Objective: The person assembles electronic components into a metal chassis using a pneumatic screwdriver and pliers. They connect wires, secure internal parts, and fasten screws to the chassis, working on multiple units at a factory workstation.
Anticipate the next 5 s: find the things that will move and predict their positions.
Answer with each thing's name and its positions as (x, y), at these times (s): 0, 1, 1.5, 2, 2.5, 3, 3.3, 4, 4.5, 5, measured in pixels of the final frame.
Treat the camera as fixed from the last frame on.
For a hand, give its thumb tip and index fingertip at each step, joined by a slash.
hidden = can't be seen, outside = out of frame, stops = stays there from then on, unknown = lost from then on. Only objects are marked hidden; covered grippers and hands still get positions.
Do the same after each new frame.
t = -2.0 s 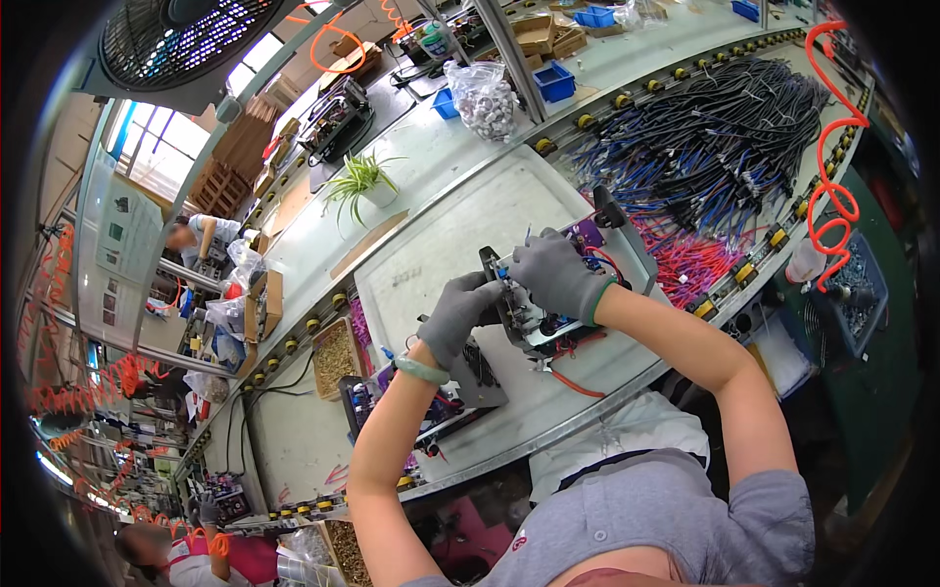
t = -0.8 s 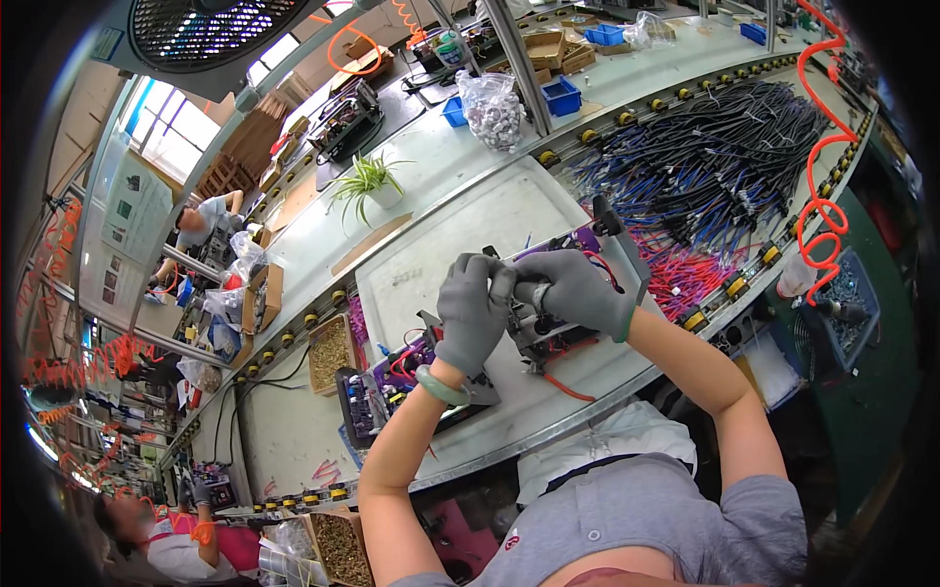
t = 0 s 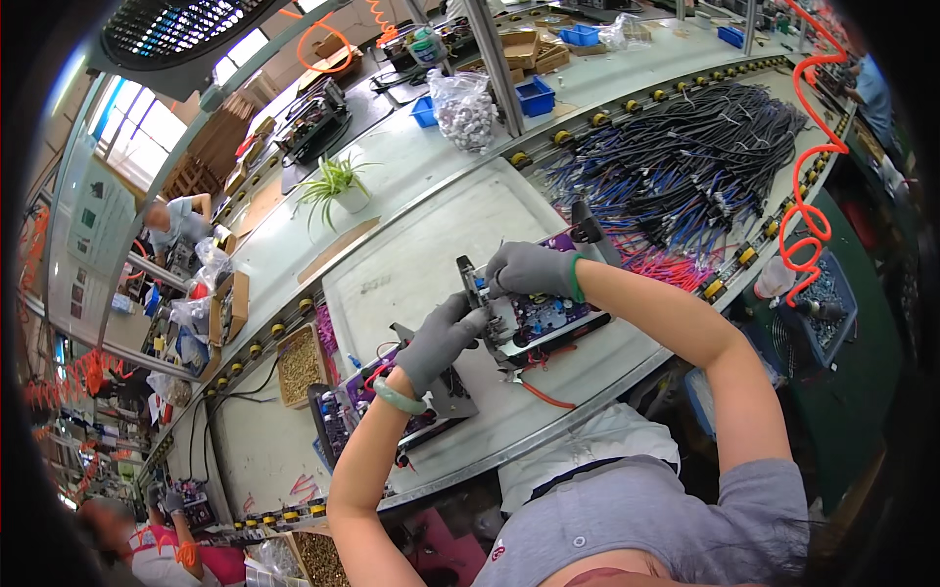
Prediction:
short blue wire with clear terminal: hidden hidden hidden hidden hidden (604, 231) (500, 240) (505, 245) stops
left hand: (483, 312)/(483, 305) (487, 287)/(475, 303) (481, 287)/(469, 297) (474, 290)/(453, 260) (507, 295)/(496, 265) (590, 250)/(578, 236) (533, 262)/(529, 260) (519, 273)/(508, 270) (516, 283)/(506, 276) (508, 282)/(505, 278)
right hand: (496, 288)/(490, 293) (632, 291)/(634, 281) (639, 268)/(638, 266) (673, 276)/(671, 273) (662, 274)/(666, 267) (618, 234)/(615, 214) (550, 278)/(535, 234) (566, 249)/(560, 236) stops

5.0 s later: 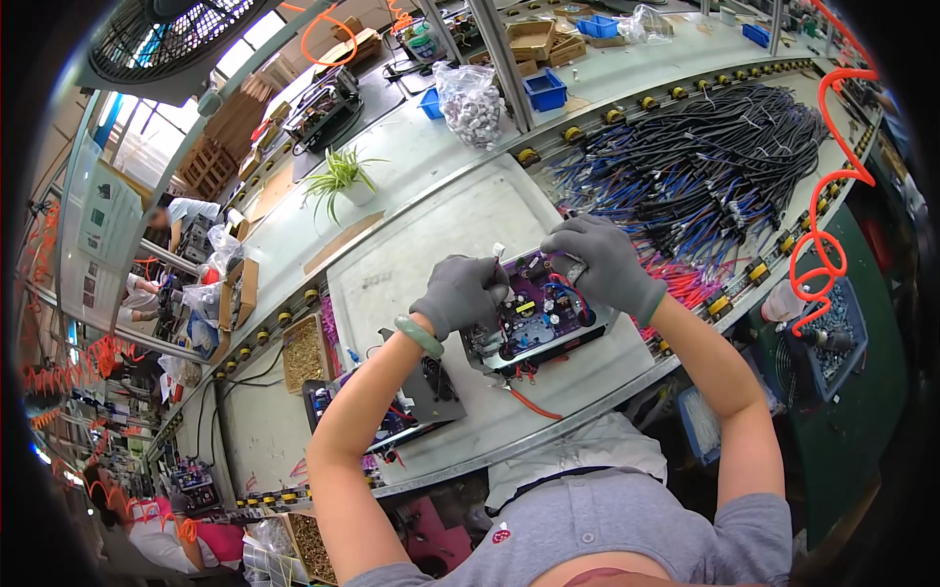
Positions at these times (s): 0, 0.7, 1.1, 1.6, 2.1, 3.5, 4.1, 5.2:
left hand: (500, 290)/(498, 285) (502, 306)/(488, 295) (505, 303)/(537, 245) (472, 282)/(458, 283) (474, 308)/(460, 306) (480, 284)/(456, 229) (506, 301)/(482, 293) (591, 256)/(588, 215)
right hand: (556, 261)/(555, 253) (554, 269)/(550, 258) (554, 268)/(551, 259) (476, 301)/(473, 284) (494, 288)/(491, 282) (503, 264)/(487, 245) (673, 285)/(674, 272) (666, 240)/(667, 245)

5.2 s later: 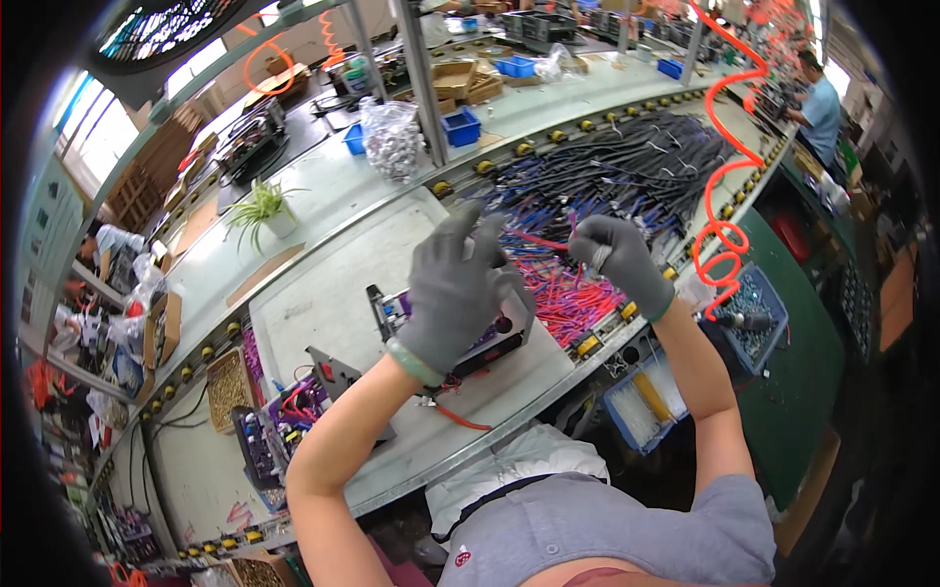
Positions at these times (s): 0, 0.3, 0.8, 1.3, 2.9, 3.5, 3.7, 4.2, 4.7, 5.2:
short red wires with pink terminals: (540, 241) (521, 236) (479, 260) (469, 252) (456, 278) stops
left hand: (503, 260)/(498, 221) (471, 266)/(477, 272) (467, 283)/(473, 290) (445, 276)/(454, 280) (455, 300)/(457, 292) (458, 297)/(459, 293) (458, 298)/(459, 294) (460, 301)/(458, 301) (459, 285)/(454, 283) (460, 293)/(454, 293)
right hand: (571, 244)/(573, 249) (552, 205)/(541, 205) (473, 286)/(468, 280) (469, 274)/(465, 265) (480, 293)/(488, 285) (484, 294)/(489, 286) (484, 295)/(487, 292) (496, 291)/(488, 293) (475, 287)/(478, 282) (470, 285)/(476, 278)

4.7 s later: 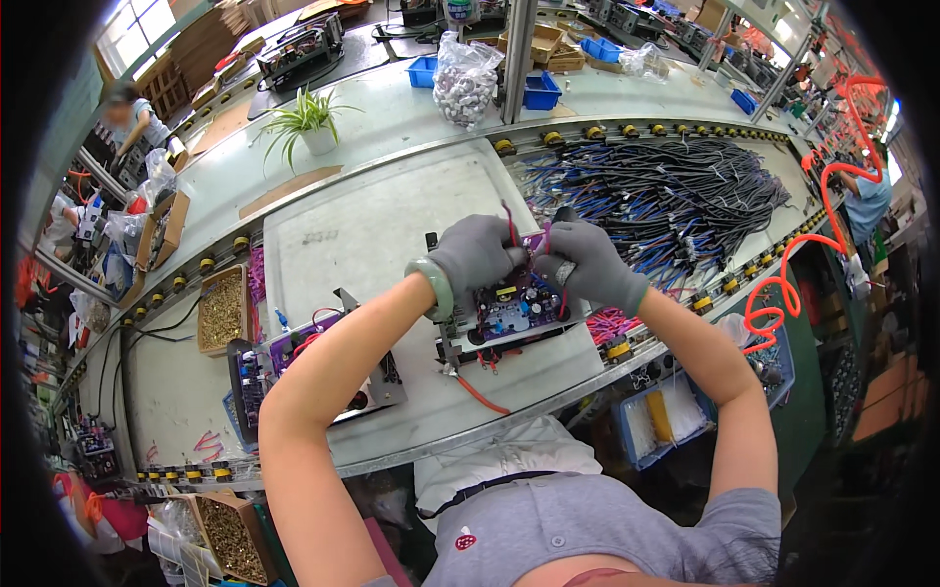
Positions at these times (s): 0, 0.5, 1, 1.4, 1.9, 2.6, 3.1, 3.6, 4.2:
short red wires with pink terminals: (526, 244) (522, 244) (523, 243) (535, 242) (548, 257) (546, 247) (544, 240) (565, 244) (562, 238)
left hand: (521, 258)/(513, 254) (520, 267)/(511, 264) (519, 267)/(510, 264) (538, 264)/(517, 268) (511, 283)/(515, 274) (563, 256)/(576, 244) (539, 247)/(536, 251) (543, 257)/(540, 252) (546, 253)/(536, 249)
right hand: (542, 267)/(546, 262) (539, 263)/(547, 258) (541, 262)/(549, 257) (543, 256)/(538, 249) (549, 249)/(554, 248) (584, 247)/(587, 239) (579, 252)/(569, 228) (577, 250)/(571, 232) (588, 243)/(568, 219)

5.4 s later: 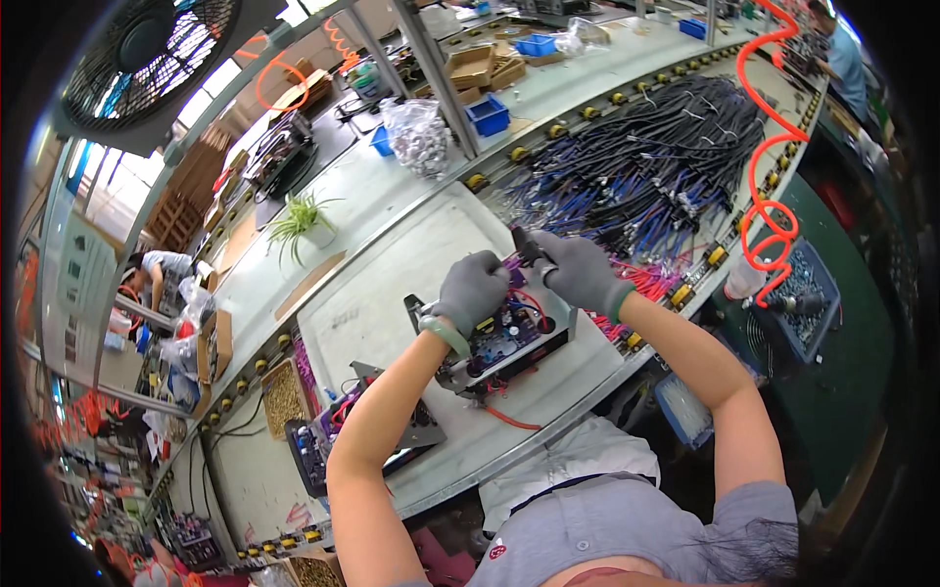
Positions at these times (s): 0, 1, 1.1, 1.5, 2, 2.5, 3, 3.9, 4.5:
metal chassis with purple circuit board: (496, 323) (494, 324) (495, 323) (494, 325) (493, 323) (495, 323) (496, 325) (468, 294) (468, 294)
black power cable with blue leads: hidden hidden hidden hidden hidden hidden hidden (620, 241) (595, 305)
left hand: (502, 270)/(498, 272) (504, 274)/(496, 275) (506, 271)/(497, 274) (509, 268)/(500, 270) (504, 265)/(498, 267) (509, 272)/(502, 271) (516, 272)/(509, 263) (316, 429)/(320, 421) (306, 449)/(315, 438)
right hand: (543, 260)/(529, 238) (538, 266)/(536, 251) (537, 266)/(535, 251) (540, 266)/(534, 251) (537, 265)/(529, 245) (536, 267)/(529, 247) (538, 256)/(534, 237) (617, 250)/(614, 247) (588, 316)/(584, 319)

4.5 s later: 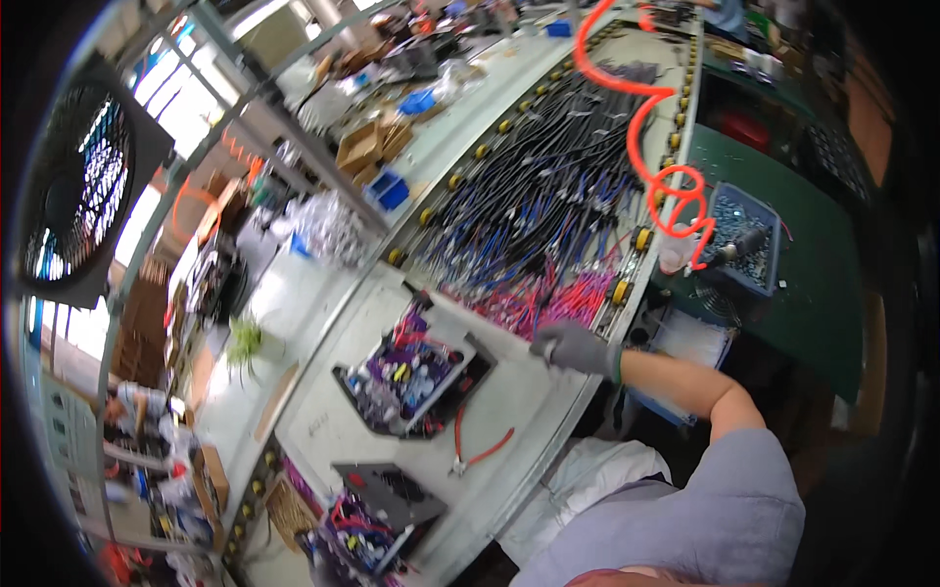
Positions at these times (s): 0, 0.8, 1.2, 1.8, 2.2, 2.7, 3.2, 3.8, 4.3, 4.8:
black power cable with blue leads: (540, 335) (519, 372) (415, 472) (416, 489) (396, 498) (394, 501) (466, 442) (460, 440) (456, 444) (399, 495)
left hand: (323, 552)/(328, 539) (305, 585)/(291, 575) (272, 568)/(256, 551) (407, 506)/(398, 507) (350, 552)/(349, 554) (339, 493)/(338, 489) (360, 496)/(357, 499) (367, 495)/(365, 497) (375, 487)/(370, 488) (355, 492)/(350, 486)
right hand: (537, 348)/(535, 351) (530, 381)/(511, 372) (405, 486)/(399, 484) (425, 490)/(420, 486) (396, 503)/(371, 492) (347, 484)/(317, 492) (367, 493)/(334, 461) (363, 482)/(360, 454) (368, 481)/(363, 455) (350, 491)/(347, 481)

